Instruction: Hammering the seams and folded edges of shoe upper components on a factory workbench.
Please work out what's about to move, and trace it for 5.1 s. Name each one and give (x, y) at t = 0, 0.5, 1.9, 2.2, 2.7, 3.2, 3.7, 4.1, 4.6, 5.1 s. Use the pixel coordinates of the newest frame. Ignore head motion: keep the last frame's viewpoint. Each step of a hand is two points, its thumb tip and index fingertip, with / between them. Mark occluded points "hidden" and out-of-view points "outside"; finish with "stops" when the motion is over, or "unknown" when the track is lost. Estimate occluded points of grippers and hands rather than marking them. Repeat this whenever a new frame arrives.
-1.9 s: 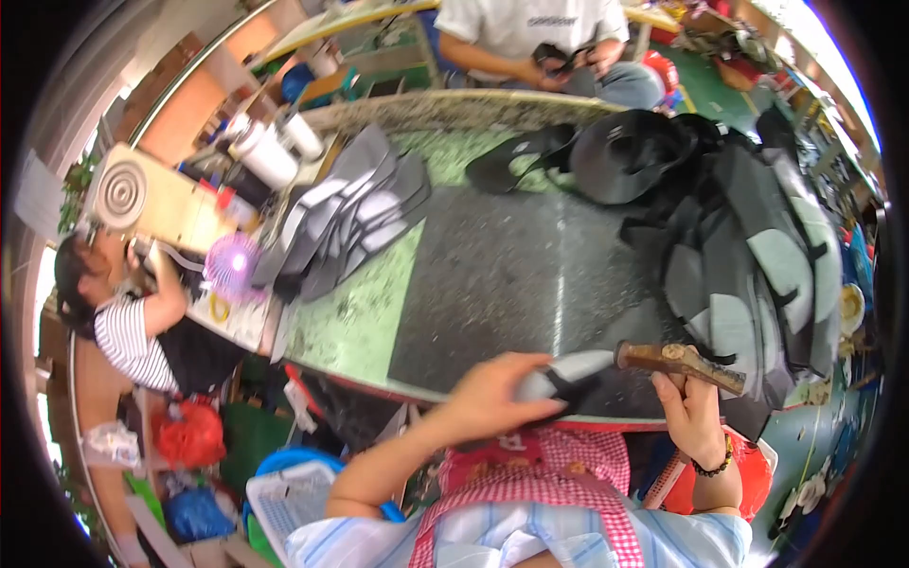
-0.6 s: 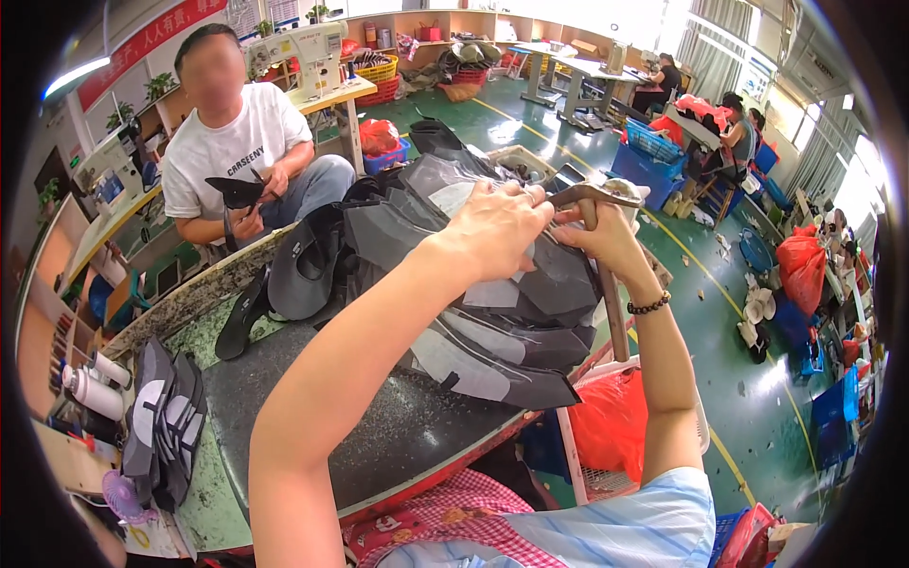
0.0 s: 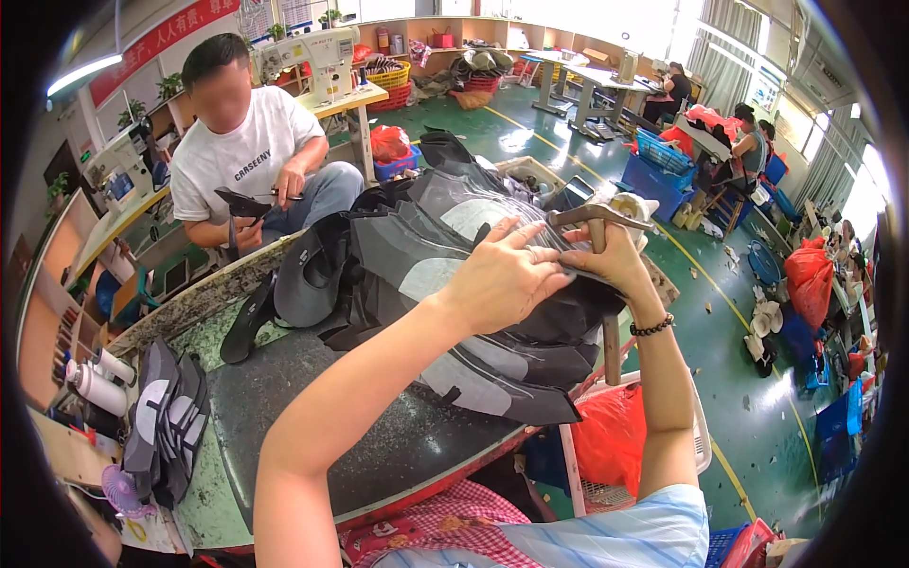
hammer with wooden handle: (598, 223) (595, 224) (421, 480) (412, 458) (408, 436) (403, 441) (424, 432) (399, 440) (397, 459) (417, 421)
black shoe upper with white patch: (490, 222) (427, 121) (342, 505) (337, 507) (326, 510) (342, 506) (376, 491) (378, 489) (381, 486) (392, 470)
left hand: (557, 288)/(551, 264) (383, 118)/(401, 123) (374, 476)/(380, 461) (369, 480)/(378, 463) (376, 495)/(375, 475) (375, 482)/(374, 466) (366, 489)/(362, 473) (376, 507)/(368, 477) (372, 499)/(365, 475) (374, 488)/(371, 464)
right hand: (560, 253)/(569, 220) (561, 259)/(570, 224) (413, 492)/(402, 474) (410, 461)/(395, 451) (404, 462)/(385, 450) (407, 462)/(382, 450) (421, 445)/(409, 438) (396, 450)/(378, 439) (400, 463)/(372, 454) (414, 441)/(398, 434)

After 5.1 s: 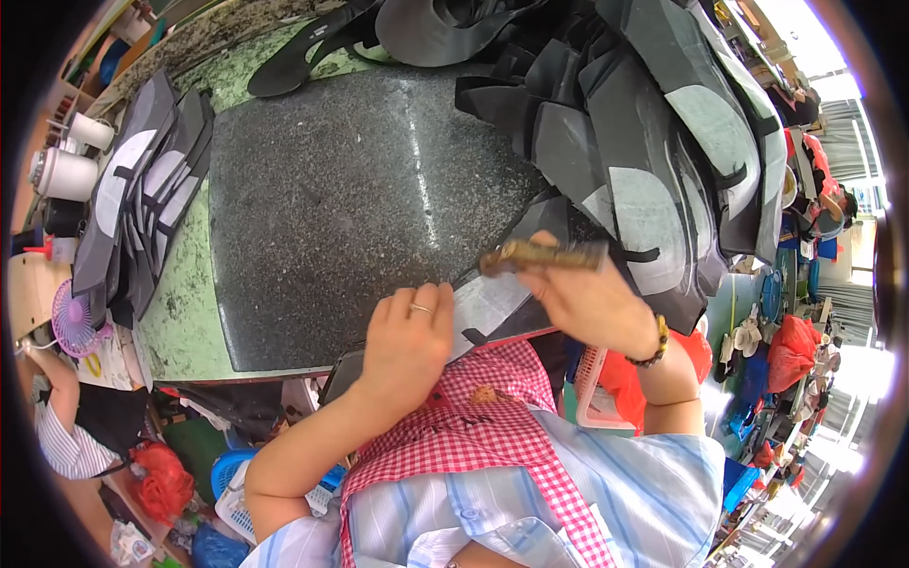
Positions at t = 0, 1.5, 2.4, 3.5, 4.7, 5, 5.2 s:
hammer with wooden handle: (544, 257) (493, 293) (441, 314) (754, 293) (801, 192) (801, 226) (792, 197)
black shoe upper with white patch: (476, 310) (464, 325) (496, 306) (122, 168) (106, 170) stops
black shoe upper with white patch: (707, 131) (707, 131) (707, 131) (707, 131) (676, 225) (684, 223) (687, 276)
left hand: (435, 326)/(442, 290) (384, 342)/(400, 320) (376, 350)/(371, 336) (113, 202)/(101, 180) (694, 286)/(715, 263) (725, 285)/(742, 263) (729, 329)/(738, 304)
right hand: (527, 283)/(510, 264) (472, 322)/(444, 302) (433, 337)/(417, 315) (744, 298)/(737, 293) (743, 177)/(789, 150) (748, 240)/(777, 188) (741, 202)/(764, 165)

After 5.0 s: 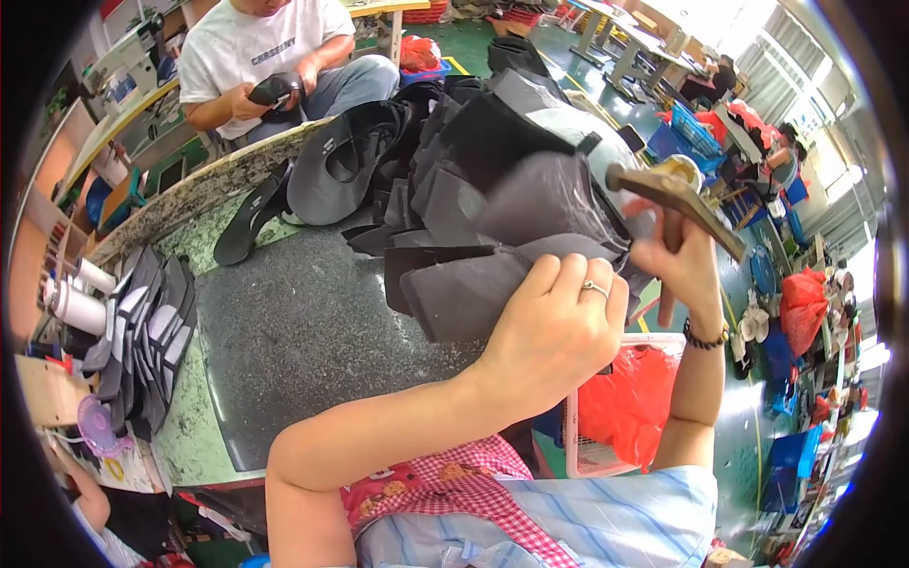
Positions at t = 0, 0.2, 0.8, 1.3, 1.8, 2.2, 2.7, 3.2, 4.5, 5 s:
hammer with wooden handle: (675, 209) (656, 188) (665, 154) (456, 411) (453, 419) (452, 360) (444, 344) (432, 366) (437, 354) (430, 373)
black shoe upper with white patch: (504, 284) (556, 321) (536, 427) (349, 433) (351, 438) (345, 429) (332, 429) (329, 438) (376, 415) (379, 421)
left hand: (584, 314)/(590, 287) (629, 347)/(626, 321) (596, 450)/(597, 434) (334, 418)/(326, 401) (395, 384)/(389, 374) (386, 389)/(393, 375) (386, 411)/(386, 385) (385, 413)/(383, 386) (384, 423)/(380, 393) (371, 416)/(366, 395)
right hand: (619, 258)/(634, 190) (602, 227)/(616, 178) (625, 165)/(643, 150) (441, 422)/(437, 410) (436, 430)/(442, 411) (437, 379)/(424, 366) (422, 366)/(417, 357) (418, 382)/(399, 369) (422, 372)/(408, 360) (422, 389)/(409, 380)

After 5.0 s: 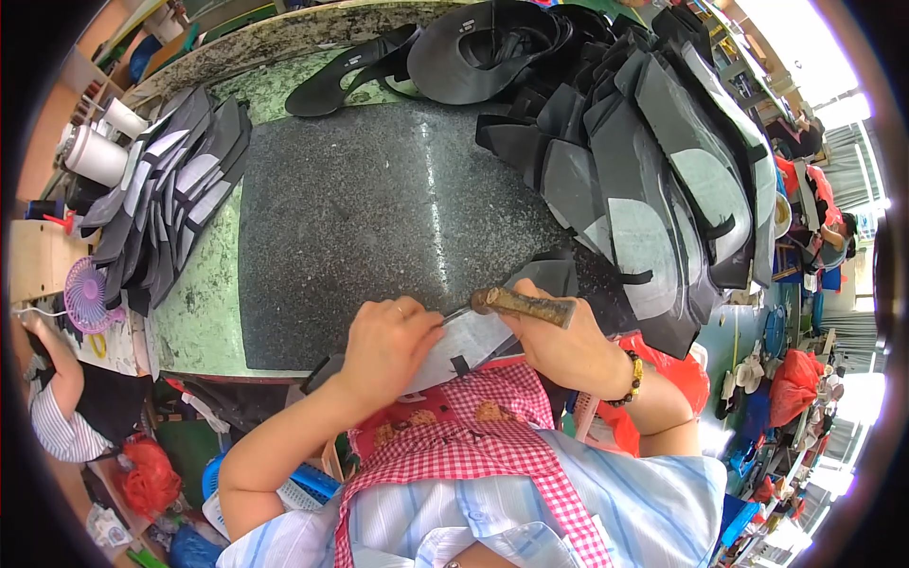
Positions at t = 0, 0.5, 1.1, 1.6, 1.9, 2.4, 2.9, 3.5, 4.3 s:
hammer with wooden handle: (524, 305) (497, 336) (467, 328) (509, 317) (485, 322) (450, 344) (435, 316) (493, 279) (689, 328)
black shoe upper with white patch: (454, 345) (450, 355) (440, 362) (479, 342) (476, 347) (496, 323) (490, 326) (475, 339) (127, 158)
left hand: (438, 335)/(441, 310) (423, 352)/(430, 326) (414, 351)/(414, 345) (417, 345)/(425, 333) (399, 352)/(413, 338) (391, 354)/(393, 335) (385, 363)/(380, 348) (459, 378)/(457, 336) (449, 183)/(460, 123)
right hand: (510, 320)/(498, 305) (493, 334)/(473, 315) (466, 336)/(455, 321) (493, 332)/(480, 313) (473, 336)/(460, 320) (448, 353)/(439, 334) (420, 345)/(410, 330) (470, 303)/(452, 275) (656, 338)/(668, 313)

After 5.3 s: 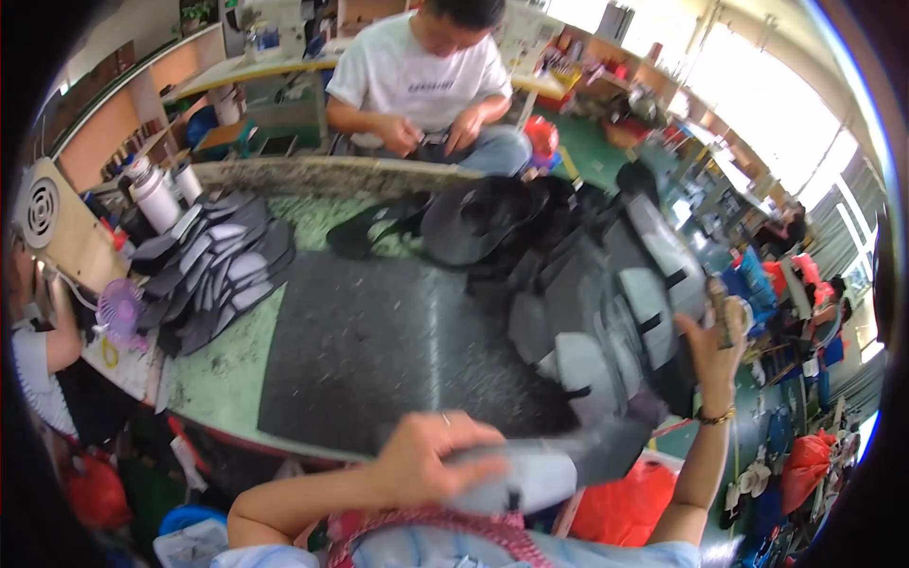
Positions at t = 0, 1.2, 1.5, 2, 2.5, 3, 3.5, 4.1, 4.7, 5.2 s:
hammer with wooden handle: (721, 315) (485, 458) (484, 461) (483, 460) (480, 460) (477, 460) (474, 461) (481, 460) (487, 408) (472, 423)
black shoe upper with white patch: (518, 476) (384, 444) (373, 438) (374, 436) (374, 434) (377, 436) (383, 439) (380, 442) (388, 439) (373, 448)
left hand: (498, 460)/(490, 437) (434, 423)/(432, 409) (420, 430)/(417, 419) (416, 420)/(415, 414) (419, 419)/(421, 414) (423, 413)/(418, 402) (430, 394)/(429, 386) (430, 413)/(435, 402) (423, 424)/(436, 407) (417, 438)/(427, 419)
right hand: (682, 315)/(719, 303) (462, 465)/(479, 448) (461, 468)/(479, 449) (462, 472)/(477, 446) (460, 472)/(474, 445) (459, 466)/(475, 450) (457, 465)/(468, 451) (469, 468)/(471, 449) (474, 416)/(476, 407) (464, 423)/(455, 407)

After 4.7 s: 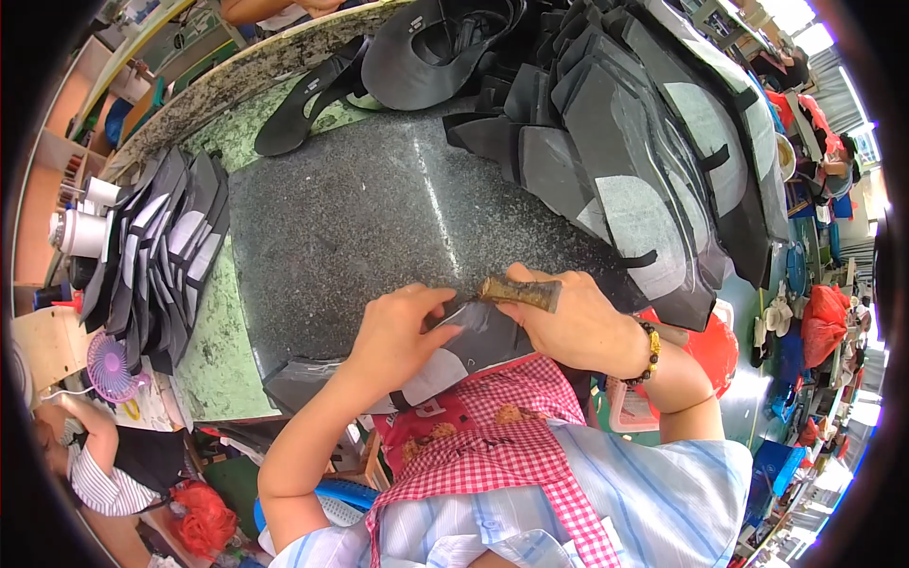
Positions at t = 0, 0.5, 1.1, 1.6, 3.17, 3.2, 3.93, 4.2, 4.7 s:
hammer with wooden handle: (520, 293) (507, 320) (485, 325) (550, 297) (500, 289) (501, 286) (543, 314) (525, 305) (501, 325)
black shoe upper with white patch: (412, 364) (398, 380) (411, 376) (468, 349) (465, 357) (465, 353) (474, 350) (480, 344) (468, 361)
left hand: (447, 330)/(456, 304) (446, 350)/(450, 322) (438, 351)/(440, 341) (452, 337)/(447, 317) (431, 372)/(435, 345) (431, 372)/(437, 347) (454, 359)/(456, 333) (455, 358)/(454, 329) (442, 372)/(442, 346)
right hand: (507, 308)/(506, 293) (497, 322)/(481, 303) (483, 334)/(466, 314) (531, 308)/(536, 296) (486, 316)/(478, 304) (485, 316)/(477, 304) (523, 338)/(510, 317) (515, 328)/(495, 303) (498, 339)/(488, 314)

